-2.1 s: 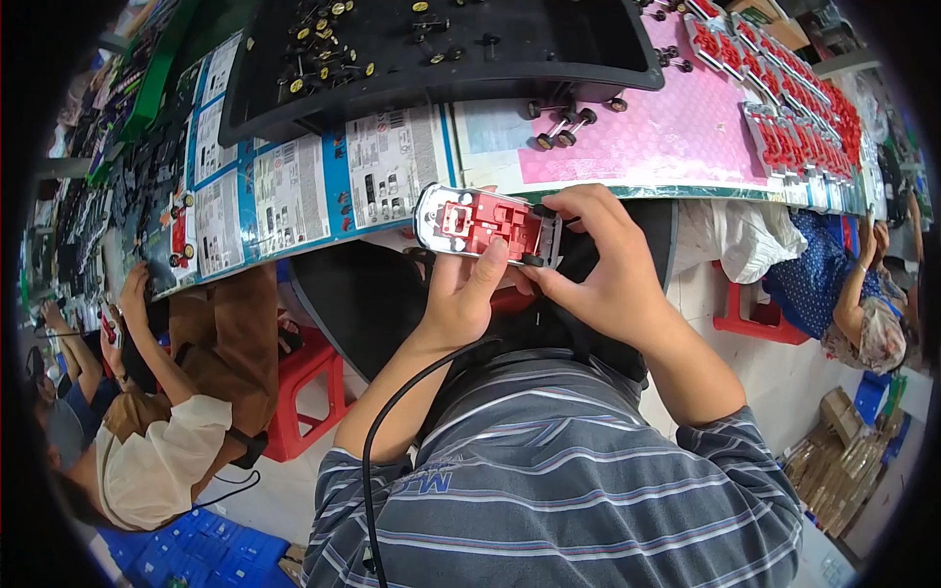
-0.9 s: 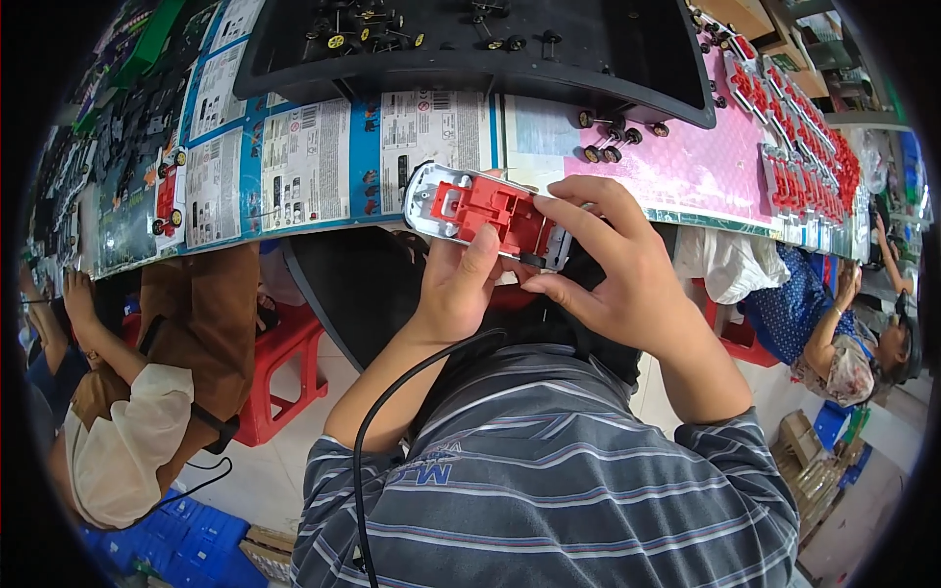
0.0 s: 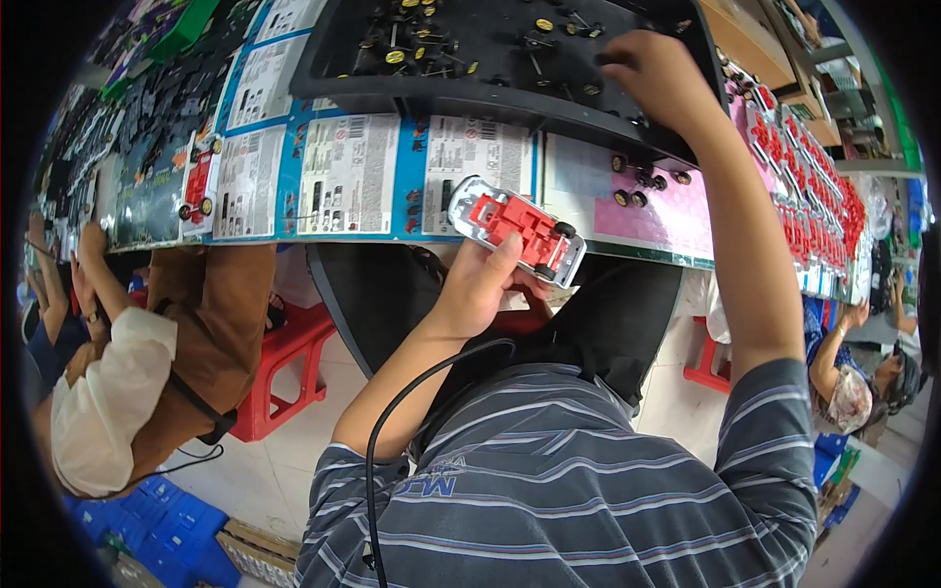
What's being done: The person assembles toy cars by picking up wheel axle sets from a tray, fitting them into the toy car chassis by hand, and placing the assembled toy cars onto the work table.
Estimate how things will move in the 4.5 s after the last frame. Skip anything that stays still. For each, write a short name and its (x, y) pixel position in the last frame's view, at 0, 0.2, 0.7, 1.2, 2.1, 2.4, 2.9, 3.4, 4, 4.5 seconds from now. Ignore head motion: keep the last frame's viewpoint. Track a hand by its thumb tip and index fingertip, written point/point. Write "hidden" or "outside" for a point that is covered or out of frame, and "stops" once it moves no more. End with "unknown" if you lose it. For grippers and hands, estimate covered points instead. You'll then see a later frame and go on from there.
red and silver toy car chassis: (516, 231) (523, 239) (552, 285) (556, 320) (562, 315) (565, 308) (540, 292) (461, 260) (446, 265) (503, 292)
axle with two black wheels: (554, 250) (562, 261) (577, 306) (575, 333) (553, 330) (555, 324) (537, 311) (463, 266) (448, 262) (503, 288)
axle with two black wheels: (607, 63) (598, 202) (535, 252) (531, 275) (497, 261) (497, 257) (472, 248) (390, 207) (373, 211) (427, 231)
left hand: (510, 238)/(530, 207) (539, 260)/(545, 238) (566, 299)/(571, 266) (558, 320)/(566, 287) (522, 309)/(534, 256) (523, 304)/(537, 252) (499, 294)/(507, 247) (413, 245)/(424, 213) (393, 242)/(407, 213) (460, 270)/(457, 236)
right hand: (610, 70)/(612, 52) (612, 197)/(613, 177) (574, 269)/(574, 232) (565, 290)/(577, 252) (584, 359)/(600, 325) (627, 277)/(638, 273) (654, 207)/(660, 213) (656, 209)/(663, 214) (669, 221)/(672, 227) (527, 283)/(534, 273)

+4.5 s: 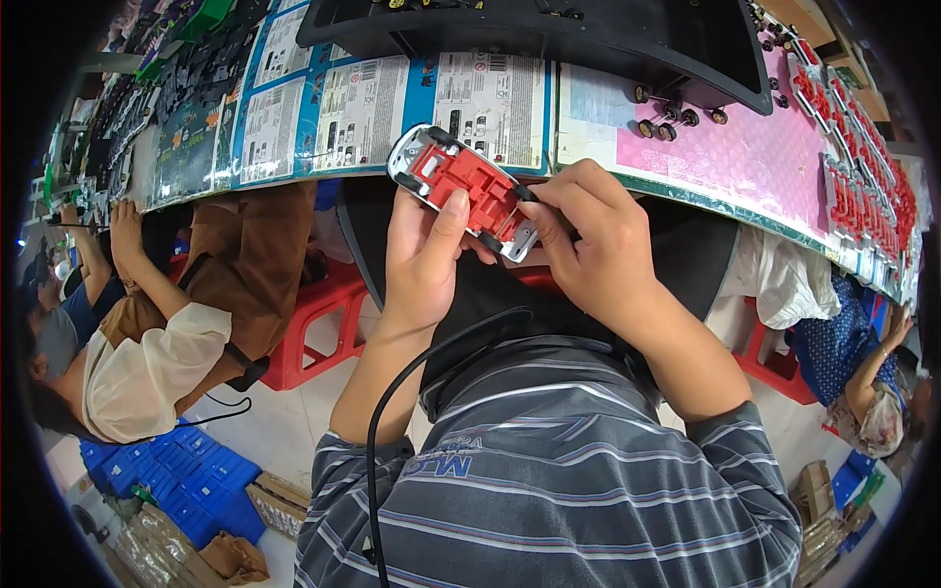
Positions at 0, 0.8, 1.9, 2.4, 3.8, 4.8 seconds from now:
red and silver toy car chassis: (466, 193) (272, 126) (235, 96) hidden hidden hidden
red and silver toy car chassis: (837, 196) (837, 196) (811, 198) (605, 216) (582, 215) (586, 225)
axle with two black wheels: (506, 218) (300, 138) hidden hidden hidden hidden
axle with two black wheels: (423, 159) (247, 123) hidden hidden hidden hidden
axle with two black wheels: (656, 121) (656, 121) (656, 121) (661, 125) (641, 229) (633, 242)
left hand: (454, 195)/(460, 166) (255, 130)/(270, 132) (597, 221)/(595, 192) (594, 230)/(602, 199) (579, 220)/(587, 192) (583, 235)/(590, 198)
right hand: (534, 215)/(540, 202) (769, 162)/(771, 173) (806, 243)/(813, 247) (657, 153)/(690, 118) (640, 263)/(649, 245) (625, 278)/(644, 247)

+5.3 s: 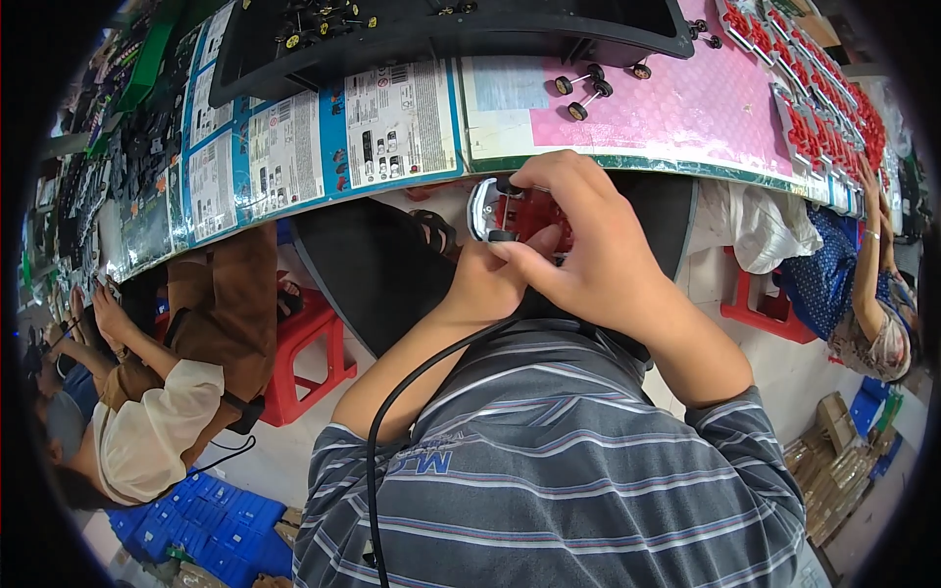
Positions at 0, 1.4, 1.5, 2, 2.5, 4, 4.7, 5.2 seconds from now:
red and silver toy car chassis: (535, 216) (521, 209) (515, 215) (514, 223) (517, 226) (523, 245) stops
axle with two black wheels: (504, 212) (475, 206) (471, 210) (471, 215) (472, 219) (494, 238) (498, 242) (496, 246)
axle with two black wheels: hidden (571, 215) (565, 221) (567, 230) (566, 239) (510, 243) (511, 245) (514, 251)
left hand: (547, 228)/(546, 201) (516, 225)/(526, 184) (512, 228)/(520, 187) (514, 233)/(524, 189) (513, 236)/(520, 193) (551, 276)/(551, 236) (565, 290)/(546, 221) (568, 293)/(548, 226)
right hand: (519, 248)/(528, 187) (560, 263)/(580, 196) (556, 264)/(574, 197) (566, 270)/(581, 196) (565, 291)/(592, 205) (526, 280)/(532, 204) (535, 287)/(536, 220) (534, 297)/(540, 220)

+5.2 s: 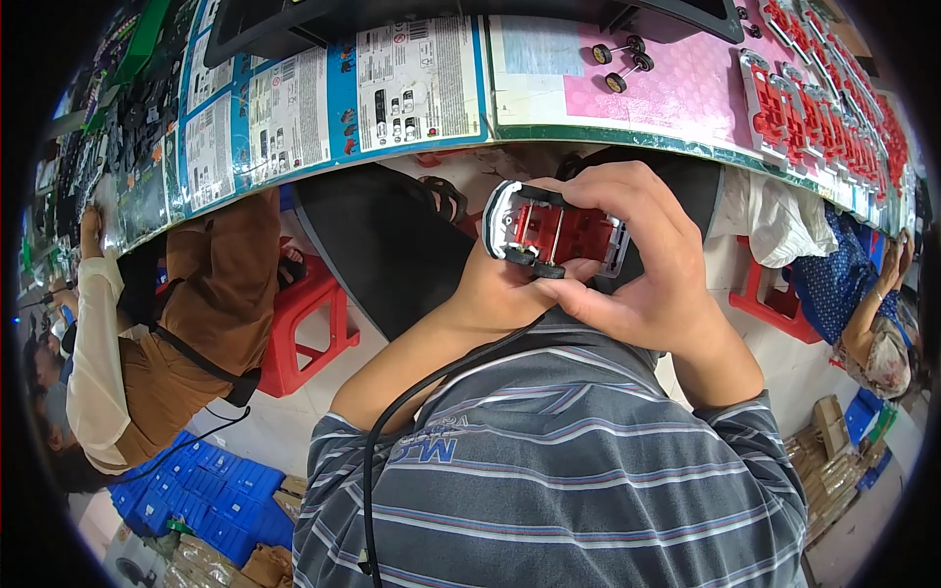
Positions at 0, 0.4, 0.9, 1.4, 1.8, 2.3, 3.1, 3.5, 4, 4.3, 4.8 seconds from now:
red and silver toy car chassis: (554, 231) (556, 234) (539, 211) (505, 208) (499, 204) (486, 202) (208, 132) (176, 134) (176, 134) (176, 134) hidden
red and silver toy car chassis: (765, 104) (765, 104) (765, 104) (765, 104) (765, 104) (765, 104) (761, 110) (664, 150) (498, 205) (525, 195) (532, 194)
axle with two black wheels: (526, 223) (528, 227) (493, 200) (452, 190) (448, 187) (435, 183) (179, 126) (176, 106) (176, 106) hidden hidden
axle with two black wheels: (557, 235) (560, 238) (595, 226) (560, 226) (553, 221) (540, 219) (224, 139) (175, 160) hidden hidden hidden
axle with two black wheels: (629, 72) (629, 72) (629, 72) (629, 72) (629, 72) (629, 72) (629, 72) (629, 72) (632, 95) (587, 205) (589, 210)
left hand: (595, 277)/(576, 202) (598, 280)/(577, 203) (554, 235)/(542, 176) (532, 233)/(513, 164) (524, 229)/(507, 168) (514, 225)/(502, 166) (186, 128)/(206, 136) (420, 174)/(462, 142) (532, 230)/(513, 154) (553, 220)/(553, 161) (553, 216)/(559, 161)
right hand: (560, 281)/(575, 196) (559, 284)/(579, 198) (585, 265)/(610, 193) (570, 278)/(580, 191) (558, 269)/(571, 191) (551, 280)/(564, 193) (757, 142)/(767, 139) (697, 232)/(711, 226) (625, 117)/(655, 78) (590, 241)/(599, 170) (629, 237)/(631, 184)

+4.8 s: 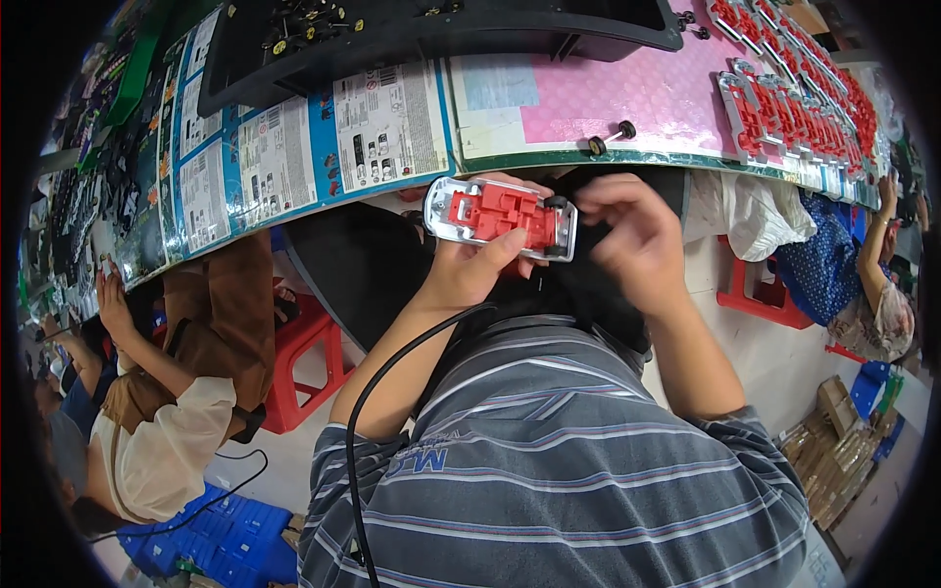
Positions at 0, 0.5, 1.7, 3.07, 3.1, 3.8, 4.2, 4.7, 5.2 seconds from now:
red and silver toy car chassis: (500, 219) (495, 221) (488, 235) (487, 250) (489, 251) (497, 259) (494, 247) stops
axle with two black wheels: (554, 228) (546, 231) (535, 242) (533, 265) (536, 266) (547, 283) (543, 263) (566, 229) (687, 74)
axle with two black wheels: (610, 138) (615, 248) (578, 248) (599, 214) (596, 214) (475, 241) (454, 234) (448, 233) (442, 233)
left hand: (520, 237)/(524, 186) (512, 237)/(518, 191) (516, 251)/(513, 204) (516, 274)/(515, 213) (518, 275)/(517, 215) (537, 292)/(541, 236) (523, 273)/(524, 210) (514, 271)/(515, 212) (502, 271)/(501, 215)
right hand: (593, 247)/(591, 198) (605, 220)/(584, 205) (537, 288)/(548, 218) (608, 214)/(599, 187) (608, 211)/(600, 184) (524, 239)/(526, 210) (537, 305)/(549, 223) (559, 268)/(574, 202) (669, 93)/(696, 70)

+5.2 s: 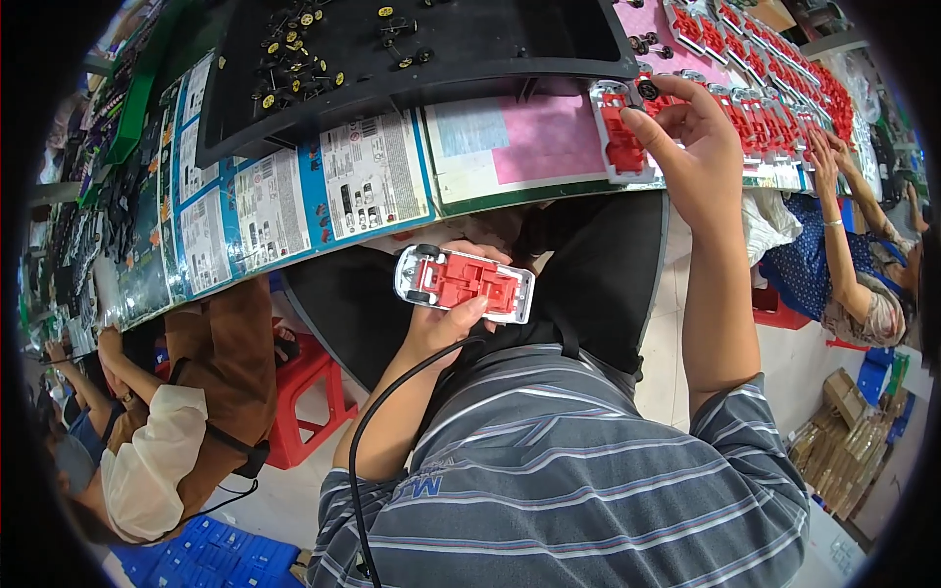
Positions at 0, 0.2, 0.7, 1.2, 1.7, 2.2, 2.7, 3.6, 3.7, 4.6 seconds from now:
red and silver toy car chassis: (465, 284) (453, 279) (452, 283) (447, 276) (459, 265) (444, 279) (409, 263) (184, 238) (186, 233) (179, 227)
red and silver toy car chassis: (622, 132) (622, 132) (622, 132) (622, 132) (622, 132) (622, 132) (622, 132) (608, 152) (605, 161) (396, 248)
axle with two black wheels: (643, 97) (621, 77) (686, 15) hidden hidden hidden hidden hidden hidden hidden
axle with two black wheels: (422, 273) (409, 271) (410, 274) (405, 266) (421, 258) (410, 271) (368, 249) (180, 206) (185, 205) (196, 225)
axle with two black wheels: hidden hidden (653, 49) (654, 36) (511, 267) (500, 278) (455, 266) (177, 250) (179, 258) (164, 230)
left hand: (482, 304)/(479, 252) (474, 298)/(470, 247) (475, 298)/(470, 251) (469, 291)/(467, 243) (488, 284)/(480, 236) (484, 288)/(477, 242) (417, 267)/(422, 217) (165, 236)/(170, 239) (166, 248)/(151, 255) (378, 245)/(404, 211)
right hand: (626, 118)/(653, 91) (608, 98)/(638, 63) (672, 8)/(689, 10) (662, 41)/(679, 35) (526, 302)/(523, 241) (515, 320)/(500, 252) (574, 241)/(591, 217) (622, 208)/(619, 188) (618, 218)/(618, 198) (645, 45)/(661, 30)

